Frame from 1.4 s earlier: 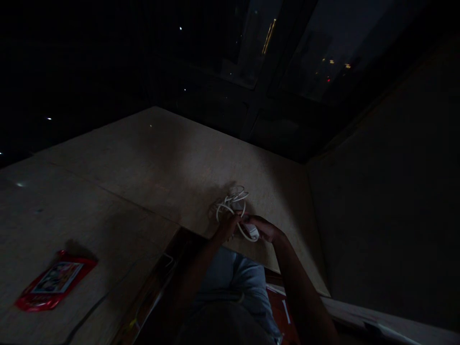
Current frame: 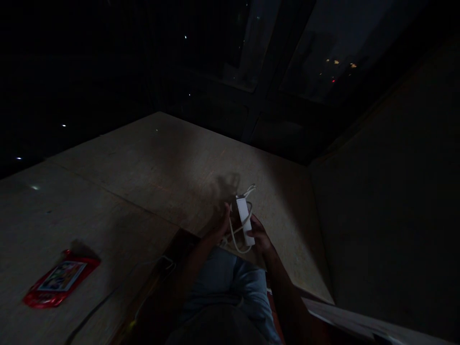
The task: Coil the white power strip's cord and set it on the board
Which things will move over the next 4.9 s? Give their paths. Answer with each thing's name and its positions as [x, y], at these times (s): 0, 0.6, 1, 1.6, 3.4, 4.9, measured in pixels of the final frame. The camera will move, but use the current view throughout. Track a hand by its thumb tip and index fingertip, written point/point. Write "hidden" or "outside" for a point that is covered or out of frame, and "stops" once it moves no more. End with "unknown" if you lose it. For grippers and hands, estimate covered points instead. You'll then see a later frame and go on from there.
white power strip with cord: [245, 219] [242, 211] [238, 214] [245, 203] [204, 198] [200, 201]
right hand: [248, 233]/[243, 212] [248, 220]/[257, 216] [244, 220]/[242, 225] [244, 192]/[248, 188] [199, 210]/[209, 203] [187, 215]/[191, 203]

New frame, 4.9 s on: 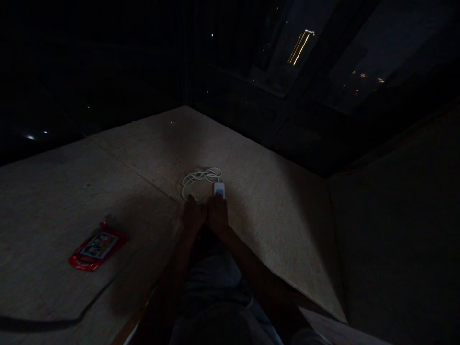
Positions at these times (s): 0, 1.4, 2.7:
white power strip with cord: [219, 196] [206, 197] [206, 197]
left hand: [202, 204]/[189, 196] [222, 213]/[216, 203] [265, 245]/[267, 246]

